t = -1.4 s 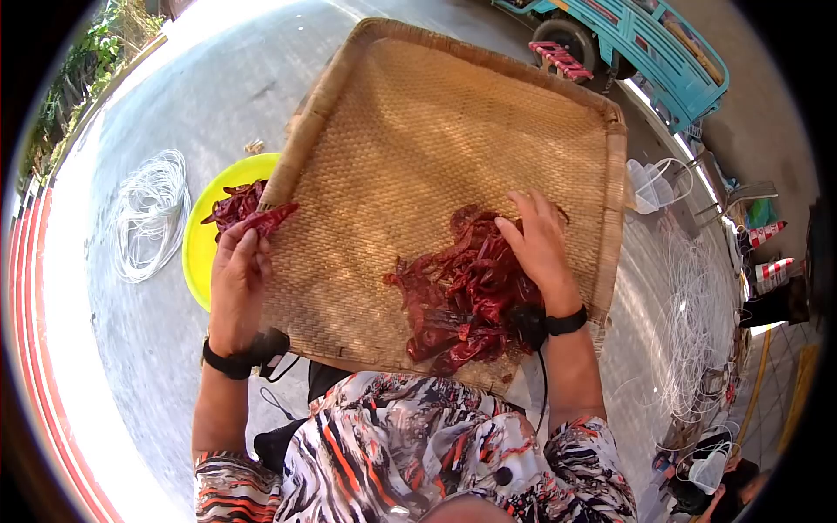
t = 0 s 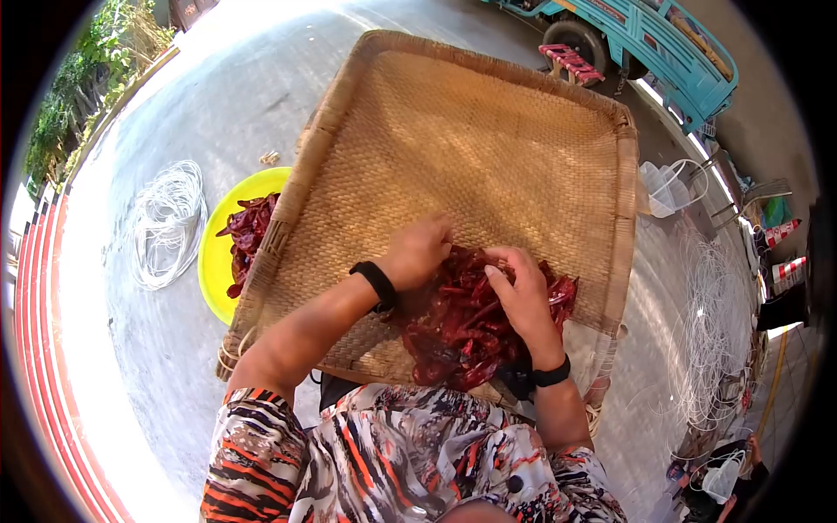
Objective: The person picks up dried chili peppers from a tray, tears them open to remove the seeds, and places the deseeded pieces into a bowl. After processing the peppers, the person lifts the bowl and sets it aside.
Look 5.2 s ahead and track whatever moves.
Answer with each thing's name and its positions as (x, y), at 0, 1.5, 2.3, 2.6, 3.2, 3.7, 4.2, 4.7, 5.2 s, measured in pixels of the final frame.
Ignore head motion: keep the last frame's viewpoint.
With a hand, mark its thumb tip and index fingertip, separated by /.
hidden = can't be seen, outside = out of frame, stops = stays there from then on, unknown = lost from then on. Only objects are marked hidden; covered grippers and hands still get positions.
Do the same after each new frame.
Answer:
dried red chili pepper: hidden hidden hidden (419, 280) (311, 245) hidden hidden hidden hidden
left hand: (445, 249)/(447, 234) (398, 284)/(399, 254) (273, 243)/(262, 221) (355, 298)/(355, 268) (295, 261)/(291, 256) (370, 309)/(367, 285) (266, 252)/(257, 236) (372, 310)/(370, 292) (286, 269)/(278, 244)
right hand: (491, 268)/(493, 252) (477, 259)/(480, 249) (449, 279)/(442, 261) (441, 274)/(438, 269) (426, 278)/(416, 267) (412, 287)/(412, 277) (413, 293)/(414, 286) (390, 313)/(394, 304) (402, 276)/(395, 269)

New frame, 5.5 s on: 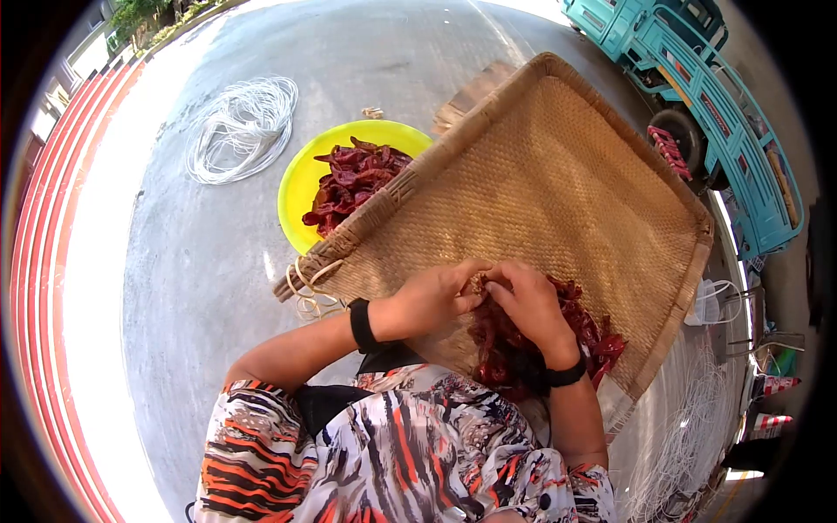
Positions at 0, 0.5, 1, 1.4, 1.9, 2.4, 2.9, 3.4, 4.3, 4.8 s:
dried red chili pepper: hidden hidden hidden hidden hidden hidden hidden (499, 339) (512, 320) (452, 192)
left hand: (479, 299)/(486, 271) (465, 278)/(457, 268) (441, 269)/(446, 245) (485, 290)/(482, 278) (477, 266)/(476, 239) (492, 275)/(483, 273) (484, 285)/(489, 261) (469, 251)/(467, 250) (515, 330)/(515, 318) (426, 189)/(427, 180)
right hand: (494, 286)/(498, 278) (476, 295)/(480, 285) (483, 298)/(485, 287) (489, 297)/(492, 286) (516, 289)/(519, 277) (516, 317)/(509, 302) (529, 317)/(528, 310) (516, 347)/(525, 331) (530, 334)/(532, 326) (605, 332)/(621, 320)

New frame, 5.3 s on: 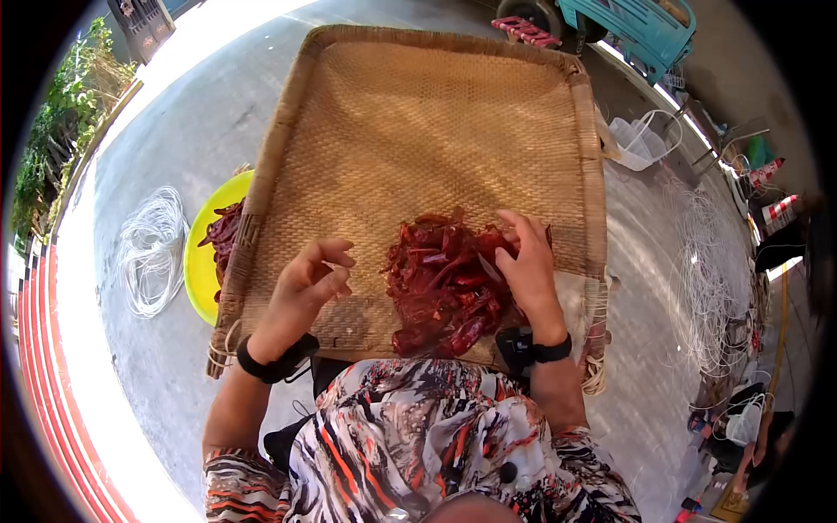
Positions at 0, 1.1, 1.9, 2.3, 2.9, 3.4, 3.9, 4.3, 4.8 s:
dried red chili pepper: hidden hidden hidden hidden (254, 213) (311, 240) (311, 240) (311, 240) (305, 237)
dried red chili pepper: hidden hidden hidden hidden hidden (533, 263) (398, 260) (212, 208) hidden
left hand: (345, 274)/(348, 246) (432, 256)/(433, 243) (432, 248)/(435, 252) (382, 227)/(384, 231) (256, 227)/(248, 199) (253, 243)/(248, 218) (388, 279)/(386, 277) (220, 217)/(209, 207) (301, 245)/(297, 233)
right hand: (501, 247)/(501, 217) (450, 259)/(443, 234) (459, 252)/(454, 242) (489, 241)/(490, 228) (534, 279)/(544, 254) (536, 244)/(543, 238) (423, 243)/(420, 239) (471, 225)/(467, 217) (457, 241)/(451, 230)

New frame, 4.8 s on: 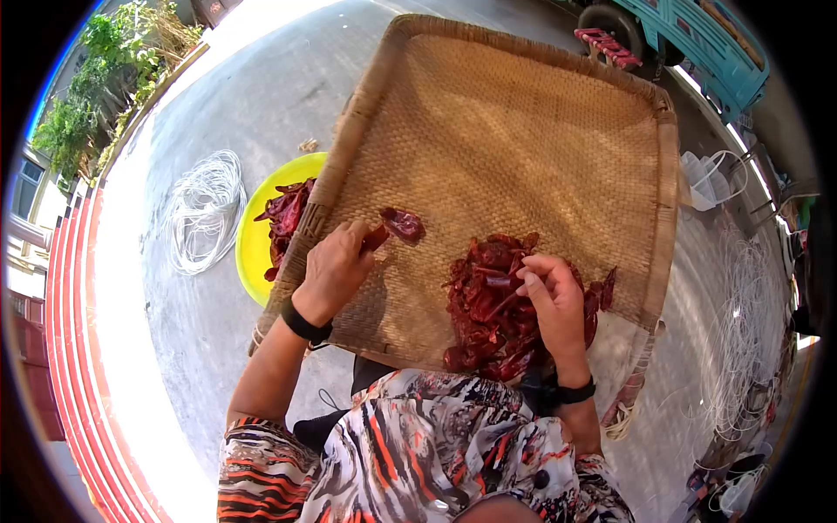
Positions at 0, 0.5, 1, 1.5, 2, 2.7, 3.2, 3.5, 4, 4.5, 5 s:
short dried red chili pepper: (405, 225) (411, 231) (376, 217) hidden hidden hidden hidden hidden hidden hidden hidden
dried red chili pepper: hidden hidden hidden hidden hidden (582, 320) (442, 283) (286, 209) hidden hidden hidden
handful of dried red chili peppers: hidden hidden hidden hidden hidden hidden hidden (581, 333) (577, 331) (498, 298) (485, 290)
left hand: (369, 247)/(366, 234) (393, 239)/(407, 213) (375, 222)/(379, 207) (357, 256)/(358, 217) (481, 321)/(482, 304) (393, 275)/(397, 248) (427, 281)/(424, 272) (273, 217)/(270, 205) (452, 332)/(464, 309) (491, 310)/(495, 291) (478, 291)/(489, 282)
right hand: (530, 274)/(525, 261) (545, 271)/(544, 256) (625, 290)/(637, 273) (610, 278)/(616, 274) (513, 304)/(514, 291) (589, 308)/(599, 301) (559, 317)/(568, 305) (589, 337)/(609, 314) (588, 329)/(595, 323) (516, 299)/(524, 286) (495, 299)/(501, 283)

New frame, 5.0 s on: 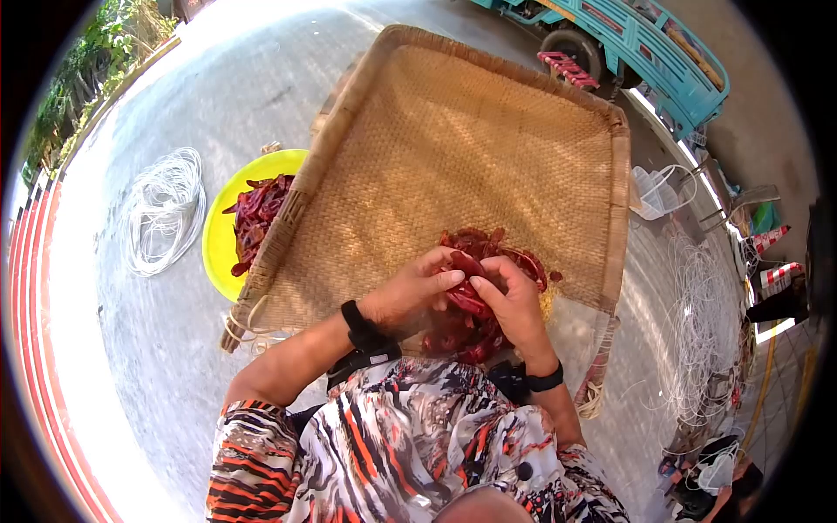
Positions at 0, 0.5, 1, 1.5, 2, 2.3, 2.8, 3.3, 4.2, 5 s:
handful of dried red chili peppers: (467, 271) (314, 189) (254, 187) hidden hidden hidden hidden hidden hidden hidden
dried red chili pepper: hidden hidden hidden (488, 286) (432, 261) (263, 190) hidden hidden hidden hidden
dried red chili pepper: hidden hidden hidden hidden hidden hidden (507, 276) (473, 298) (452, 300) hidden
left hand: (460, 272)/(467, 266) (299, 184)/(304, 178) (233, 192)/(238, 187) (444, 292)/(447, 255) (410, 261)/(415, 248) (258, 197)/(244, 186) (457, 282)/(462, 262) (461, 281)/(470, 275) (449, 308)/(451, 299) (326, 225)/(326, 204)
right hand: (474, 281)/(478, 268) (541, 266)/(542, 254) (507, 293)/(511, 274) (499, 297)/(505, 283) (521, 280)/(523, 268) (530, 270)/(542, 256) (503, 288)/(513, 258) (486, 304)/(481, 278) (455, 305)/(455, 290) (543, 263)/(550, 253)

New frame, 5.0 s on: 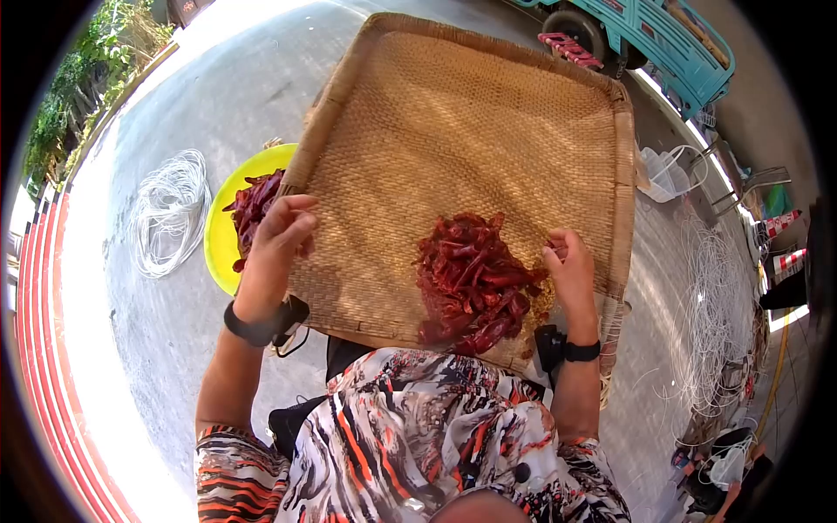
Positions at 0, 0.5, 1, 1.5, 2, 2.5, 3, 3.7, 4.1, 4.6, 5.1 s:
dried red chili pepper: hidden hidden (448, 304) (385, 270) hidden hidden hidden hidden hidden hidden hidden
dried red chili pepper: hidden hidden (441, 336) (441, 336) (438, 327) (444, 301) (253, 179) hidden hidden hidden hidden
dried red chili pepper: hidden hidden hidden hidden hidden hidden (470, 344) (450, 300) (289, 183) hidden hidden
dried red chili pepper: hidden hidden hidden hidden hidden hidden hidden hidden hidden (458, 271) (460, 253)
left hand: (311, 219)/(312, 198) (427, 280)/(420, 272) (296, 231)/(291, 208) (375, 265)/(375, 262) (317, 250)/(320, 232) (436, 297)/(445, 287) (232, 198)/(222, 189) (440, 291)/(447, 285) (275, 191)/(281, 178) (434, 282)/(441, 260) (446, 259)/(445, 254)
right hand: (546, 249)/(553, 238) (456, 298)/(461, 282) (462, 312)/(457, 294) (443, 316)/(444, 294) (446, 337)/(441, 308) (450, 314)/(454, 281) (487, 353)/(471, 330) (468, 306)/(460, 284) (466, 289)/(465, 270) (480, 280)/(475, 254) (486, 264)/(490, 248)

